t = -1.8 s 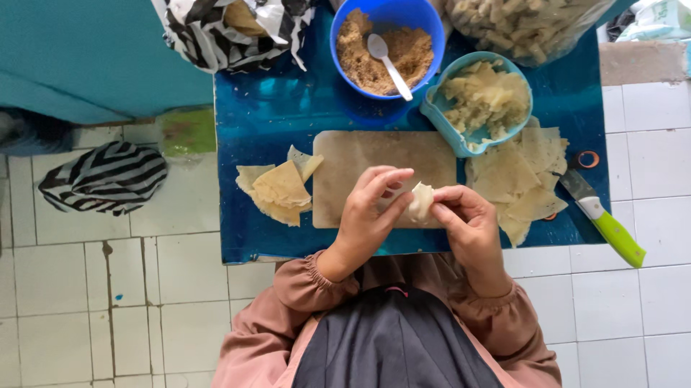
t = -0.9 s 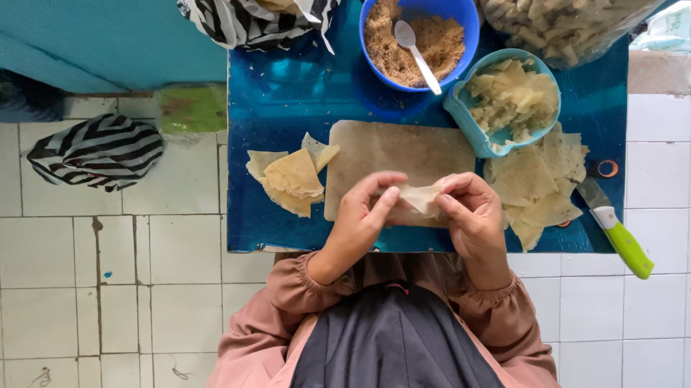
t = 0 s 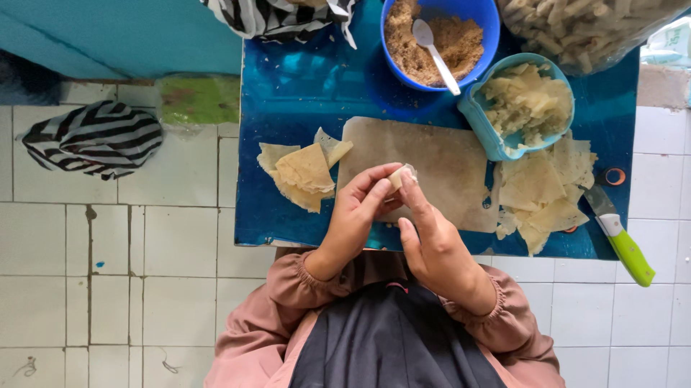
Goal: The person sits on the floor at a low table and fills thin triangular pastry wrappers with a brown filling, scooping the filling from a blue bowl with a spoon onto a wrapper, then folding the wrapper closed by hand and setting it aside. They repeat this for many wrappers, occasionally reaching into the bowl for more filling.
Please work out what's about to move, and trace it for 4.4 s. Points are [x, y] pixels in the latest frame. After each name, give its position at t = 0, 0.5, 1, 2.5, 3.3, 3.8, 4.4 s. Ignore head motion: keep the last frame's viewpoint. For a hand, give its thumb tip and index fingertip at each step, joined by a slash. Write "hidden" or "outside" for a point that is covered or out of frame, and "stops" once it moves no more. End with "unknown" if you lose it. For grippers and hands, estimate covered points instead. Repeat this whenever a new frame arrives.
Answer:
thin triangular pastry wrapper: [401, 177] [424, 204] [395, 163] [396, 163] [410, 175] [401, 168] [401, 168]
thin pastry wrapper piece: hidden hidden hidden [406, 212] [509, 178] [405, 215] [409, 215]
left hand: [387, 181]/[401, 166] [408, 213]/[410, 177] [379, 163]/[383, 146] [397, 210]/[404, 197] [404, 168]/[404, 148] [389, 204]/[403, 196] [401, 212]/[404, 193]
right hand: [403, 223]/[409, 174] [425, 206]/[427, 158] [414, 151]/[419, 115] [420, 201]/[417, 187] [522, 185]/[527, 182] [412, 224]/[418, 205] [417, 203]/[417, 190]

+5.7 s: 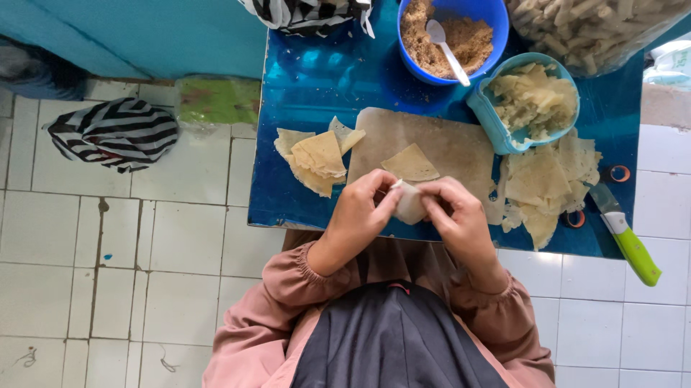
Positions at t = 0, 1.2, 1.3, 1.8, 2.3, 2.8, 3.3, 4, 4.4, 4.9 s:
white plastic spoon: [447, 51] [447, 51] [447, 51] [447, 51] [447, 51] [447, 51] [447, 51] [453, 26] [496, 36] [458, 184]
thin pastry wrapper piece: [407, 202] [421, 181] [422, 180] [410, 182] [420, 179] stops
left hand: [402, 190]/[397, 187] [398, 167]/[394, 159] [401, 169]/[396, 156] [402, 166]/[388, 154] [402, 168]/[387, 164] [402, 167]/[390, 163] [402, 167]/[390, 164] [402, 169]/[392, 167] stops
right hand: [424, 200]/[419, 191] [504, 149]/[518, 147] [505, 151]/[524, 149] [437, 175]/[410, 144] [493, 160]/[488, 127] [441, 174]/[433, 151] [498, 167]/[509, 151] [467, 11]/[458, 16] [546, 33]/[524, 31] [496, 198]/[479, 184]

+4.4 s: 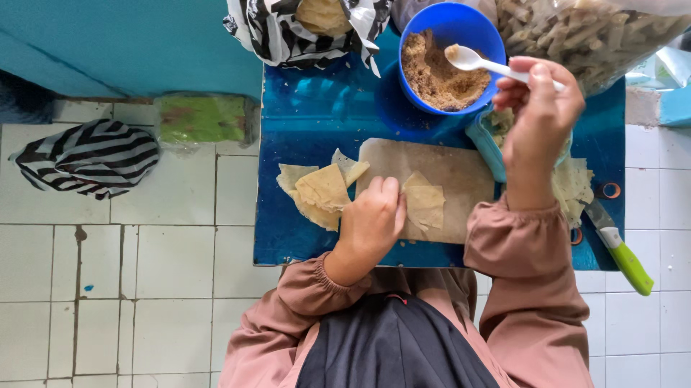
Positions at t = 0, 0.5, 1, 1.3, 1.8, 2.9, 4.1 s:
white plastic spoon: [491, 66] [461, 209] [449, 200] [469, 67] [436, 80] stops
left hand: [404, 195]/[394, 195] [403, 200]/[394, 198] [407, 203]/[400, 200] [410, 201]/[403, 199] [409, 210]/[424, 201] [409, 208]/[406, 204] [401, 203]/[408, 193]
right hand: [542, 65]/[520, 62] [501, 223]/[482, 209] [469, 237]/[465, 230] [466, 111]/[476, 91] [435, 201]/[444, 200] [423, 202]/[430, 197] [421, 193]/[427, 188]

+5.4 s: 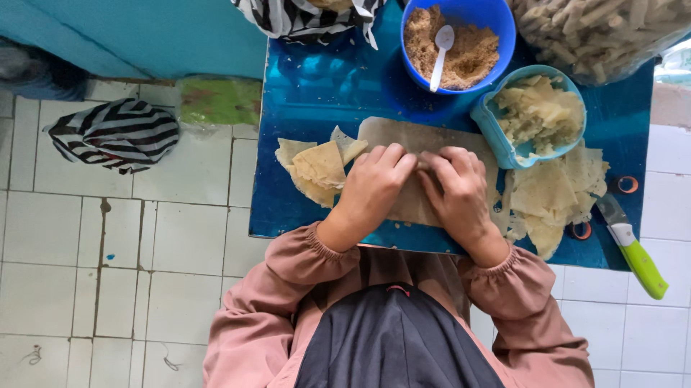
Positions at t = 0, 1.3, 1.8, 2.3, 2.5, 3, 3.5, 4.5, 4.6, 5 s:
thin triangular pastry wrapper: [420, 164] outside hidden hidden hidden hidden hidden hidden hidden hidden
thin triangular pastry wrapper: hidden hidden hidden [572, 192] [469, 204] [446, 187] [413, 196] [425, 168] [419, 166] [419, 166]
translucent pastry wrapper: hidden hidden hidden [571, 192] [467, 204] [369, 128] [378, 131] stops
small folded pastry piece: hidden hidden hidden [569, 192] [465, 204] [446, 181] [451, 172] [492, 193] stops
left hand: [402, 174]/[410, 163] [375, 161]/[376, 133] [376, 163]/[377, 142] [444, 205]/[450, 182] [461, 217]/[462, 177] [394, 163]/[399, 131] [408, 181]/[406, 167] [409, 172]/[414, 147] [389, 165]/[393, 139] [374, 153]/[371, 139]
right hand: [423, 175]/[426, 159] [674, 39]/[689, 24] [567, 188]/[578, 180] [592, 196]/[586, 195] [499, 194]/[486, 192] [469, 167]/[454, 168] [450, 181]/[455, 171] [525, 190]/[510, 178] [514, 190]/[509, 180] [515, 188]/[522, 182]

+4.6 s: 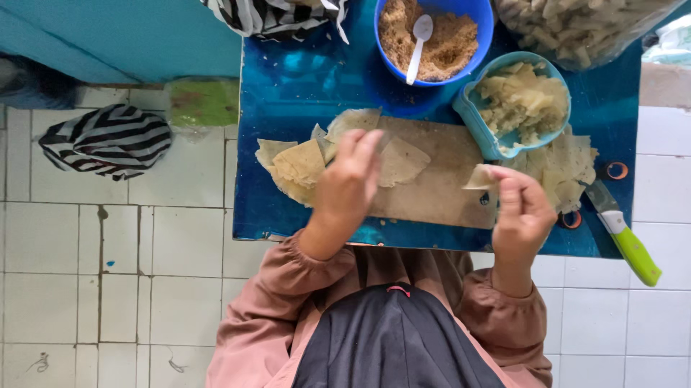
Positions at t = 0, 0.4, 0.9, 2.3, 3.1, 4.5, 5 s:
left hand: [372, 161]/[374, 134] [357, 148]/[353, 134] [376, 155]/[376, 135] [412, 173]/[410, 168] [392, 174]/[375, 167] [382, 175]/[370, 158] [364, 153]/[361, 136]
right hand: [499, 180]/[494, 170] [500, 178]/[507, 171] [507, 241]/[516, 226] [491, 162]/[501, 145] [512, 168]/[539, 151] [433, 172]/[394, 154] [442, 168]/[411, 147]

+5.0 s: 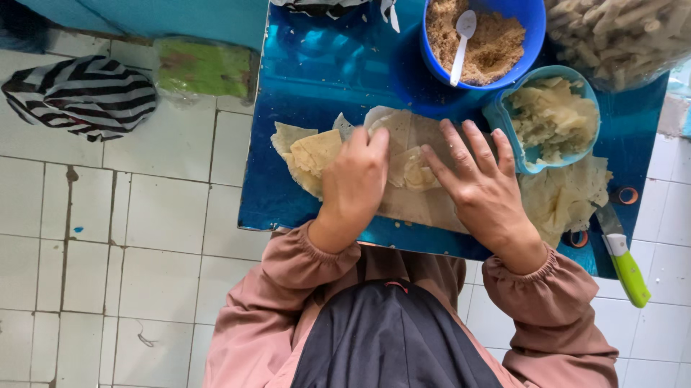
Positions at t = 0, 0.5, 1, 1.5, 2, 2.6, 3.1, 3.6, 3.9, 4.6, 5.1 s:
white plastic spoon: [461, 46] [461, 46] [461, 46] [461, 46] [461, 46] [492, 9] [515, 24] [527, 56] [509, 115] [449, 192] [510, 115]
thin triangular pastry wrapper: [412, 169] [428, 155] [441, 154] [442, 151] [431, 165] [426, 170] stops
translucent pastry wrapper: [389, 125] [386, 117] [369, 120] stops
left hand: [382, 149]/[382, 131] [377, 133]/[382, 110] [418, 141]/[417, 125] [418, 139]/[418, 129] [414, 157]/[406, 147] [415, 171]/[398, 164] [416, 167]/[400, 164] [414, 163]/[399, 161] [412, 165]/[397, 162] [401, 173]/[397, 162] [409, 177]/[409, 170]
right hand: [460, 174]/[431, 149] [474, 169]/[461, 139] [474, 163]/[469, 135] [467, 152]/[464, 122] [475, 148]/[496, 127] outside [579, 12]/[550, 20] [600, 59]/[569, 56] [589, 130]/[560, 121] [480, 219]/[472, 207] [555, 141]/[543, 128]

